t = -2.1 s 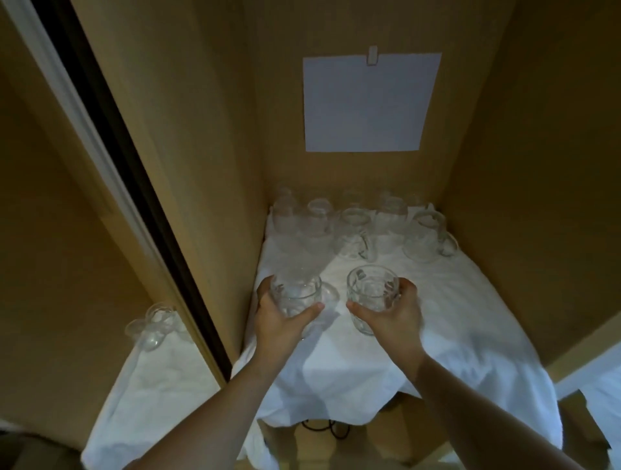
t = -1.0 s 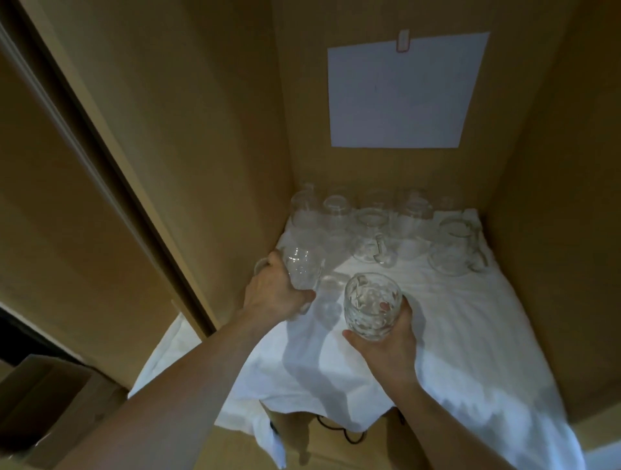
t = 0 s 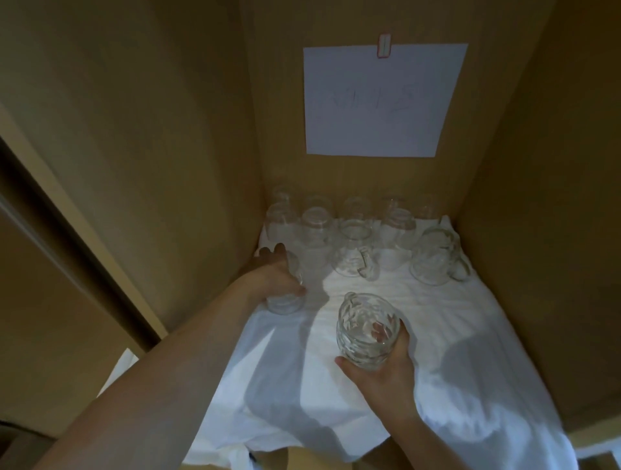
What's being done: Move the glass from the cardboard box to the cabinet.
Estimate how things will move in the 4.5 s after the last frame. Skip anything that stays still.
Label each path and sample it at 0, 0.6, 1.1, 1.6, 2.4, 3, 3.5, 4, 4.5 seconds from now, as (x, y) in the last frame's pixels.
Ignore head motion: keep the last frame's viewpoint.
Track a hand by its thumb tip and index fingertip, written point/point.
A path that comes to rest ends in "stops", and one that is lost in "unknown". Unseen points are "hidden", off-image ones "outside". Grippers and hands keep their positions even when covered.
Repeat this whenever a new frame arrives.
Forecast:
dimpled glass mug: (284, 286) (280, 284) (283, 276) (282, 275) (284, 270) stops
patterned glass mug: (368, 330) (368, 331) (354, 301) (340, 272) (323, 268) stops
left hand: (310, 285)/(280, 248) (300, 273)/(276, 244) (307, 264)/(270, 238) (307, 262)/(278, 234) (300, 274)/(275, 231) (311, 283)/(283, 240) (316, 338)/(282, 288) (268, 386)/(247, 320) outside/(84, 420)
right hand: (334, 362)/(387, 313) (333, 365)/(389, 315) (337, 332)/(379, 290) (317, 276)/(349, 237) (307, 272)/(335, 236) (325, 301)/(348, 253) (323, 340)/(337, 291) (281, 380)/(308, 320) outside/(179, 420)

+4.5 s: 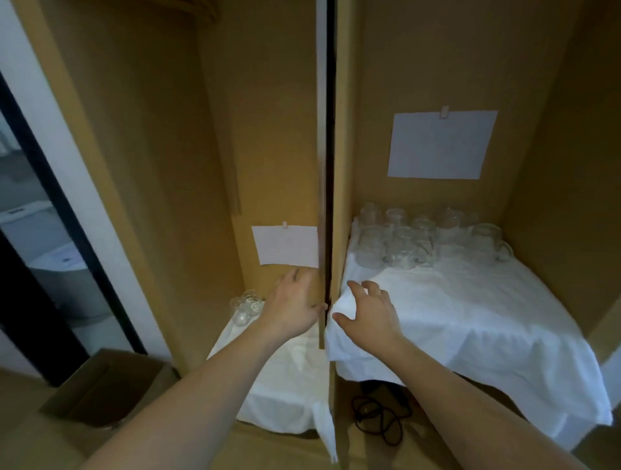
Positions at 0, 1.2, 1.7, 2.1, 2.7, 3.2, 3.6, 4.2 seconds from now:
left hand: (325, 301)/(312, 268) (231, 299)/(220, 283) (229, 293)/(217, 281) (230, 289)/(218, 280) (239, 297)/(225, 290) (242, 310)/(224, 302) (242, 310)/(233, 300) (243, 306)/(234, 297)
right hand: (335, 311)/(350, 280) (245, 313)/(258, 294) (246, 309)/(259, 298) (250, 301)/(264, 296) (260, 311)/(275, 311) (264, 318)/(279, 316) (266, 318)/(273, 318) (269, 309)/(267, 313)

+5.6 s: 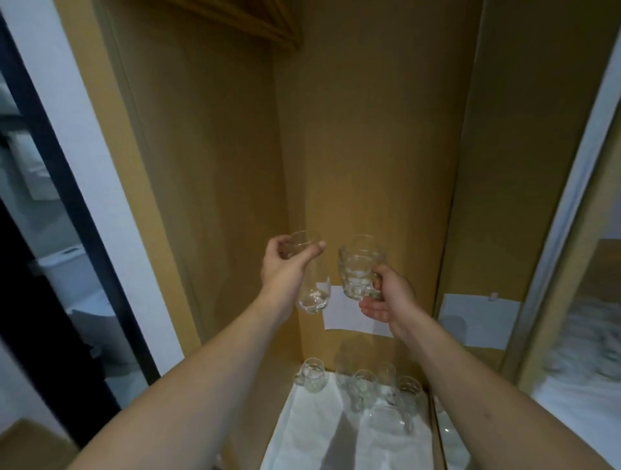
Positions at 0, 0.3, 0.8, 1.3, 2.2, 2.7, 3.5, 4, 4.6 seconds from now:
tall clear glass: (309, 272) (301, 265) (278, 301) (351, 370) outside outside outside outside outside
dimpled glass beer mug: (361, 268) (364, 263) (365, 308) (444, 401) outside outside outside outside outside
left hand: (325, 243)/(297, 237) (310, 230)/(292, 232) (279, 252)/(280, 265) (358, 317)/(360, 323) outside outside outside outside outside
right hand: (373, 266)/(369, 283) (376, 265)/(372, 284) (380, 311)/(371, 341) (483, 426)/outside unknown

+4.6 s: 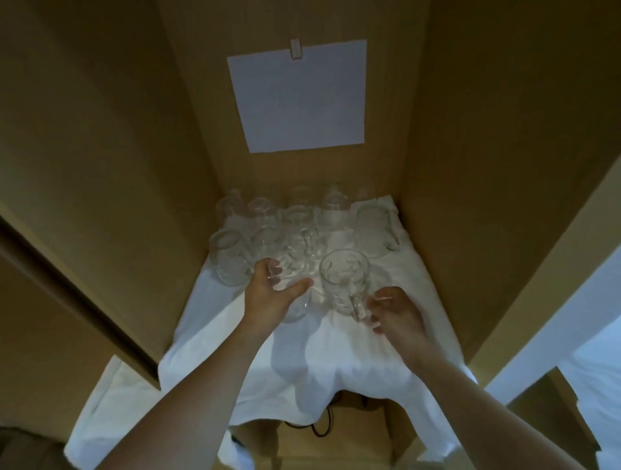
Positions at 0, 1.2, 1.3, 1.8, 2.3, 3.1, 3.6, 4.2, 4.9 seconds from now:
tall clear glass: (292, 289) (288, 283) (289, 281) (288, 281) (292, 278) (363, 234) (373, 243) (381, 235) (381, 235)
dimpled glass beer mug: (344, 281) (358, 259) (355, 268) (337, 245) (333, 243) (333, 249) stops
left hand: (310, 280)/(281, 265) (304, 266)/(279, 256) (303, 266)/(278, 256) (300, 269)/(276, 257) (305, 266)/(282, 253) (356, 231)/(332, 202) (330, 248)/(316, 219) (330, 246)/(318, 219) (303, 264)/(282, 234)
right hand: (367, 298)/(373, 298) (350, 280)/(371, 249) (346, 278)/(362, 239) (335, 256)/(322, 221) (328, 255)/(333, 220) (380, 235)/(387, 224) (378, 255)/(374, 216) (370, 263)/(368, 213) (323, 274)/(327, 227)

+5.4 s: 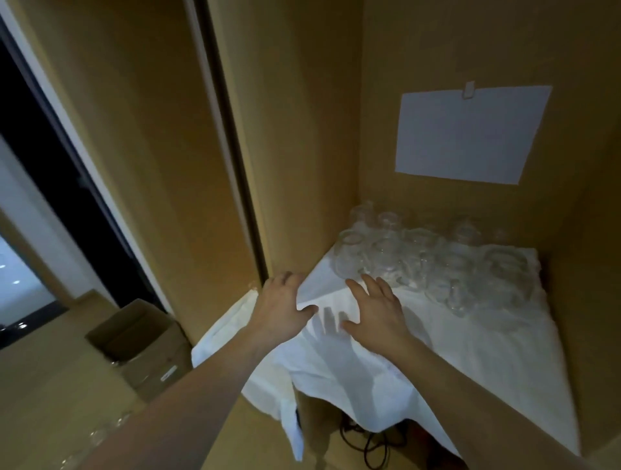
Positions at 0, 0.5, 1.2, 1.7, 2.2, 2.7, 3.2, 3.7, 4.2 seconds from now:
left hand: (315, 303)/(303, 273) (233, 327)/(226, 296) (162, 353)/(162, 323) (164, 321)/(164, 306) (203, 284)/(203, 275) (233, 273)/(236, 268) (257, 282)/(260, 278) (282, 300)/(282, 298) (289, 304)/(288, 305)
right hand: (341, 318)/(350, 277) (253, 339)/(269, 298) (169, 370)/(189, 336) (175, 328)/(191, 309) (210, 294)/(222, 285) (239, 286)/(252, 280) (267, 298)/(280, 296) (293, 317)/(307, 306) (300, 331)/(310, 318)

